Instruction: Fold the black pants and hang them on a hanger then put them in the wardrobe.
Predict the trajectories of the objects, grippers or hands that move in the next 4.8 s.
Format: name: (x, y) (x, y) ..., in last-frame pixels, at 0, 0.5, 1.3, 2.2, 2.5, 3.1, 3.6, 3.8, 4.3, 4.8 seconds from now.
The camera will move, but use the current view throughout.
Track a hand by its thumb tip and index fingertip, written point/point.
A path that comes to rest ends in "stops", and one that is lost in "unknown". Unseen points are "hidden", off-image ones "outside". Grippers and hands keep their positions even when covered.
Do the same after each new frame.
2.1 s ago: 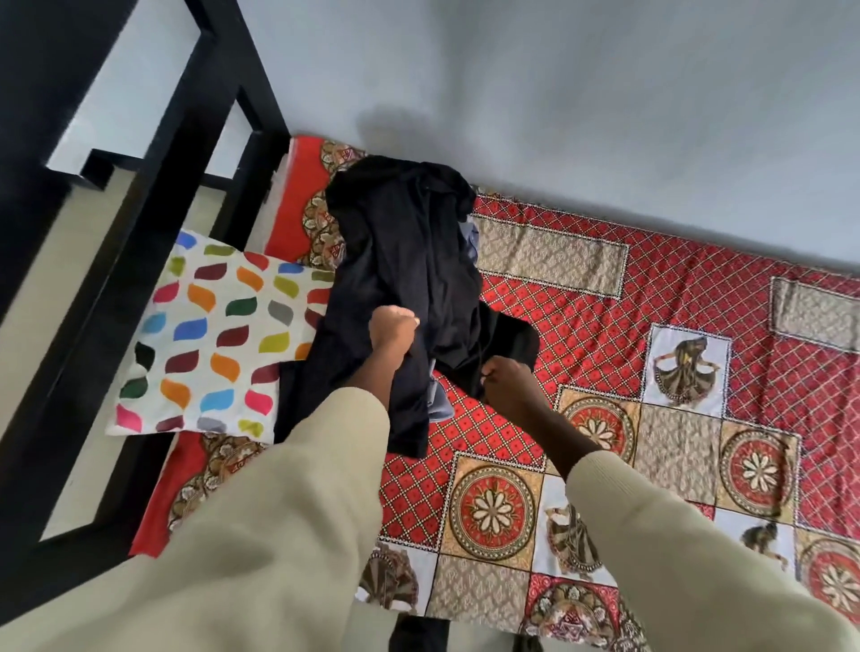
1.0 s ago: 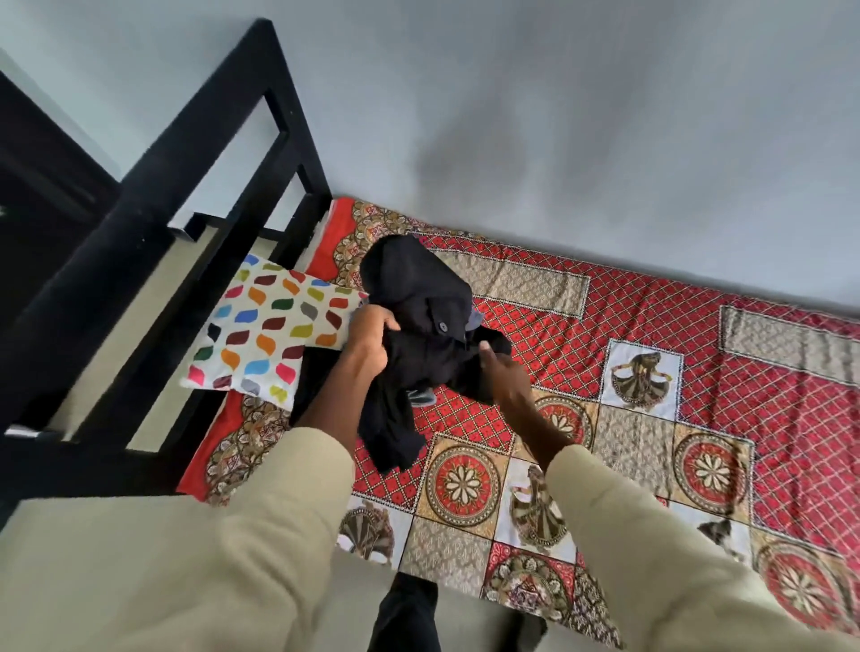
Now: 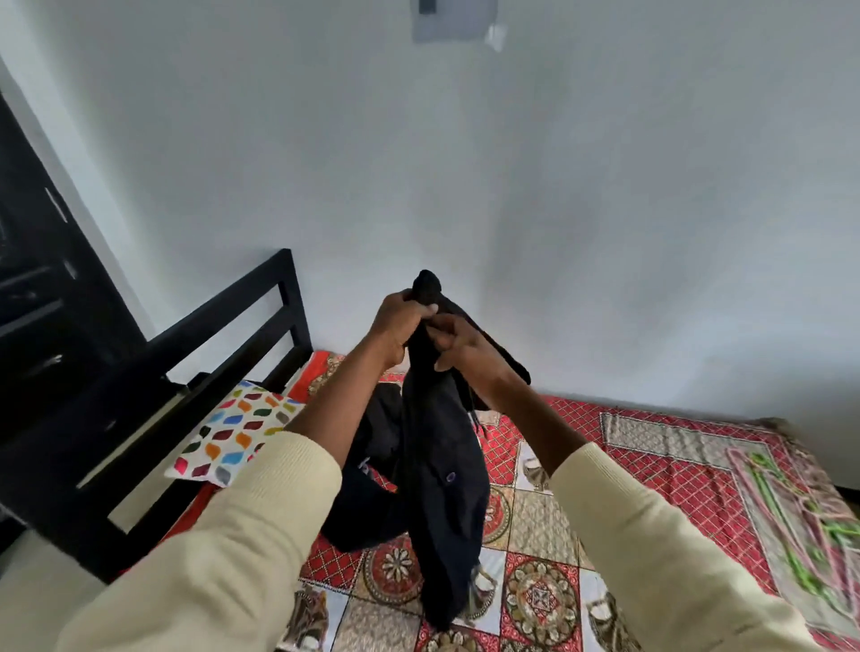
black pants: (443, 457) (449, 450) (756, 429) (725, 377) (696, 459) (693, 461) (661, 424) (656, 407) (716, 364) (741, 411)
left hand: (439, 312)/(439, 307) (448, 242)/(456, 248) (631, 256)/(609, 236) (657, 201)/(634, 205) (710, 277)/(708, 263) (745, 259)/(708, 262) (666, 215)/(692, 196) (633, 171)/(658, 155) (733, 170)/(690, 96) (756, 171)/(745, 152)
right hand: (437, 368)/(431, 328) (622, 403)/(628, 403) outside outside (738, 277)/(747, 275) (707, 296)/(698, 295) (744, 288)/(757, 263) (759, 250)/(738, 232) (722, 187)/(720, 154) (791, 248)/(820, 257)

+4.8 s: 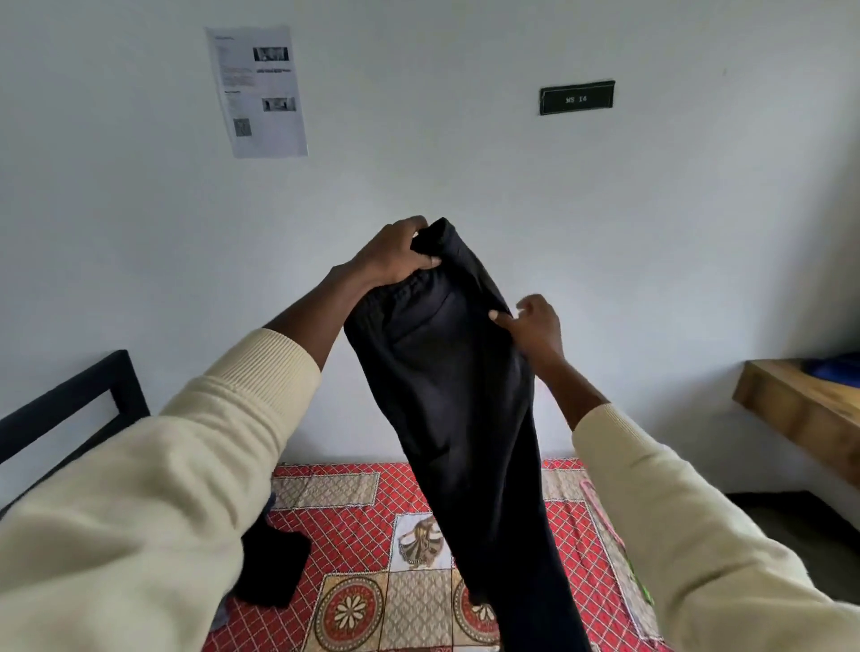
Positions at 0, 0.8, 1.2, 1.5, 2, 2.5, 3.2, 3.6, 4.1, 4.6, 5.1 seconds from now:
black pants: (477, 450) (431, 438) (424, 437) (421, 428) (434, 435) (446, 436) (437, 575) (415, 612) (399, 617) (370, 627) (388, 649)
left hand: (438, 261)/(428, 248) (402, 239)/(399, 224) (384, 227)/(382, 210) (379, 226)/(380, 210) (359, 226)/(355, 215) (359, 263)/(359, 253) (297, 560)/(302, 552) (280, 615)/(275, 631) (281, 635)/(275, 644) (257, 635)/(238, 618) outside/(393, 638)
right hand: (488, 313)/(515, 317) (485, 405)/(479, 401) (475, 381)/(461, 378) (482, 370)/(481, 379) (485, 366)/(485, 368) (499, 379)/(506, 377) (435, 511)/(452, 509) (379, 594)/(378, 573) (352, 626)/(363, 607) (349, 639)/(362, 617) outside

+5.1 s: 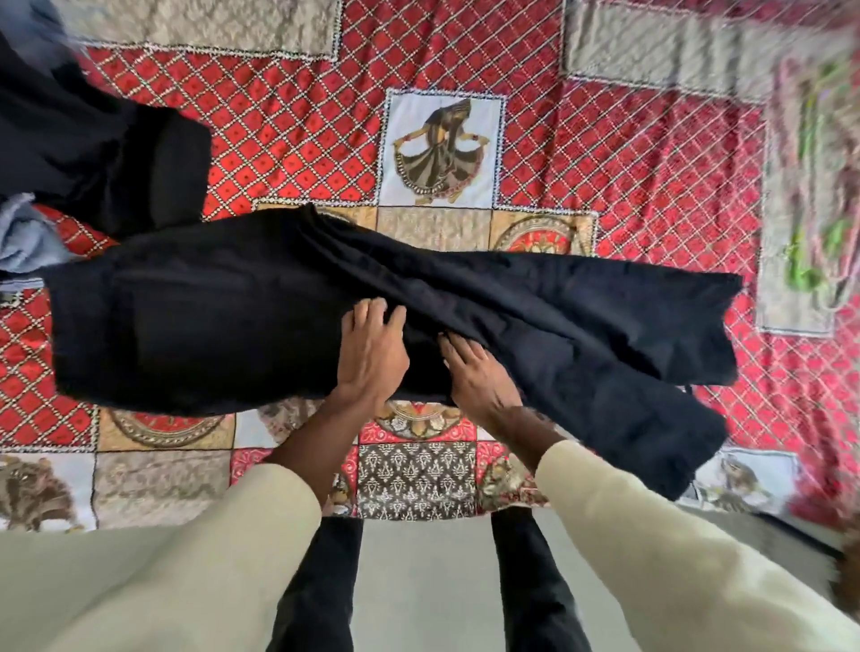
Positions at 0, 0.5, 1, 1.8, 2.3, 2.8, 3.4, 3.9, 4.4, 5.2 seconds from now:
black pants: (390, 323) (427, 327) (483, 325) (485, 319) (482, 321) (454, 321) (458, 322) (436, 319) (425, 319) (398, 320)
left hand: (394, 336)/(397, 314) (552, 346)/(543, 373) (617, 279)/(601, 265) (616, 283)/(620, 279) (643, 332)/(634, 288) (601, 307)/(589, 272) (443, 298)/(410, 264) (375, 301)/(309, 245) (369, 293)/(307, 246) (451, 340)/(427, 306)
right hand: (459, 384)/(445, 348) (632, 453)/(629, 417) (785, 278)/(770, 270) (747, 304)/(746, 307) (758, 292)/(756, 287) (638, 313)/(619, 286) (559, 318)/(563, 276) (355, 215)/(364, 227) (360, 188)/(357, 186) (499, 344)/(508, 313)

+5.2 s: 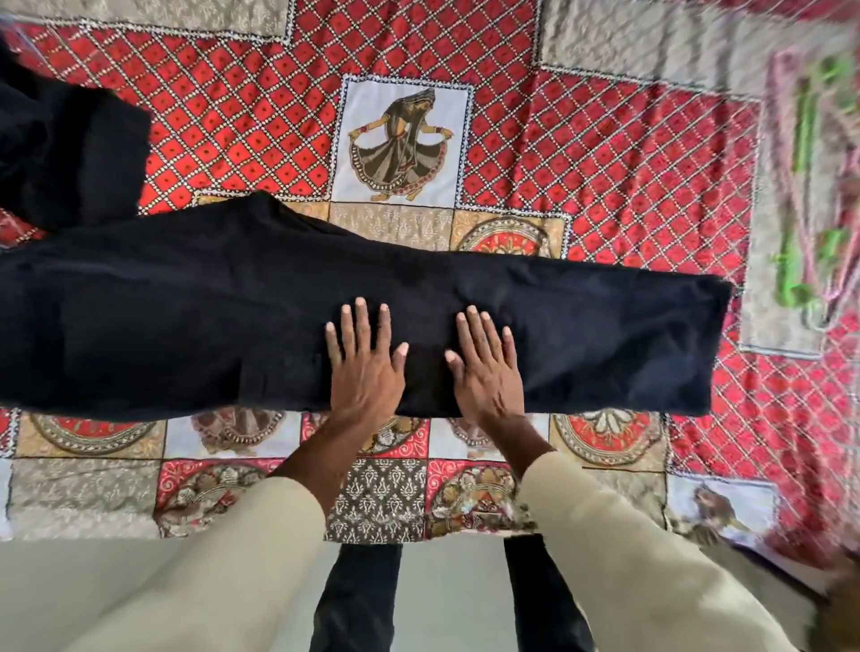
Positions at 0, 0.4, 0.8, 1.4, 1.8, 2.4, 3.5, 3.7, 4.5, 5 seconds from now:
black pants: (349, 323) (349, 323) (376, 326) (389, 330) (387, 329) (370, 330) (229, 307) (217, 311) (346, 314) (523, 307)
left hand: (401, 347)/(378, 310) (584, 344)/(540, 302) (640, 349)/(633, 307) (631, 270)/(627, 262) (642, 342)/(627, 311) (635, 313)/(628, 338) outside (48, 314)/(4, 315) (177, 310)/(143, 309) (384, 293)/(340, 256)
right hand: (454, 353)/(466, 319) (654, 352)/(668, 324) (712, 343)/(723, 340) (736, 292)/(740, 289) (683, 336)/(705, 330) (560, 350)/(553, 324) (250, 322)/(269, 292) (315, 307)/(369, 281) (522, 310)/(533, 308) (663, 325)/(690, 312)

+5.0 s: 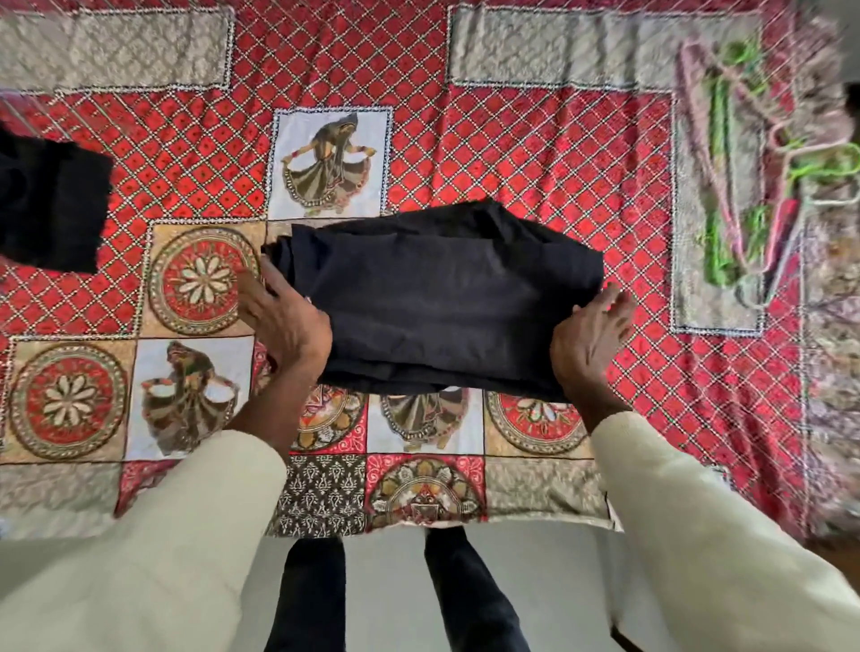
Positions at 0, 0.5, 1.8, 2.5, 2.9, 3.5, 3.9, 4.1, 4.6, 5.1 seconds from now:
pink plastic hanger: (746, 155) (746, 155) (746, 155) (718, 110) (506, 160) (551, 243) (587, 299) (578, 300) (567, 315) (533, 311)
left hand: (304, 298)/(258, 267) (385, 307)/(338, 253) (722, 263)/(720, 238) (744, 147)/(729, 175) (579, 188)/(577, 193) (582, 293)/(582, 304) (658, 347)/(647, 352) (615, 324)/(602, 326) (605, 331)/(573, 298) (571, 280)/(573, 296)
right hand: (580, 311)/(607, 297) (446, 306)/(481, 264) (806, 254)/(788, 257) (801, 204)/(792, 204) (563, 271)/(563, 287) (672, 260)/(621, 271) (663, 292)/(656, 297) (654, 313)/(651, 311) (635, 327)/(629, 329) (600, 309)/(596, 309)

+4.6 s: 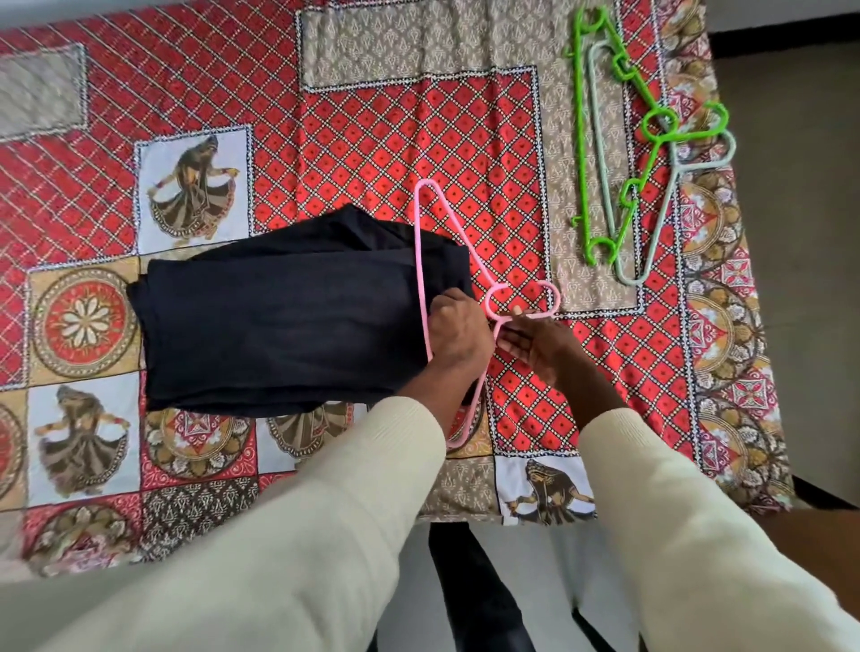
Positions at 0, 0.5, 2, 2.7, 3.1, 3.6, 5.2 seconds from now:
black pants: (302, 320) (275, 318) (242, 318) (234, 318) (180, 321) (180, 320) (171, 322)
pink plastic hanger: (464, 309) (418, 313) (363, 318) (349, 325) (295, 323) (297, 319) (283, 282)
left hand: (476, 326)/(442, 296) (398, 285)/(397, 302) (355, 295)/(367, 294) (162, 344)/(186, 301) (64, 351)/(98, 308) (97, 351)/(129, 321) (213, 383)/(207, 315)
right hand: (511, 317)/(504, 320) (468, 304)/(459, 305) (385, 318)/(371, 324) (366, 326)/(352, 325) (304, 324)/(295, 321) (311, 321)/(295, 318) (304, 285)/(288, 292)

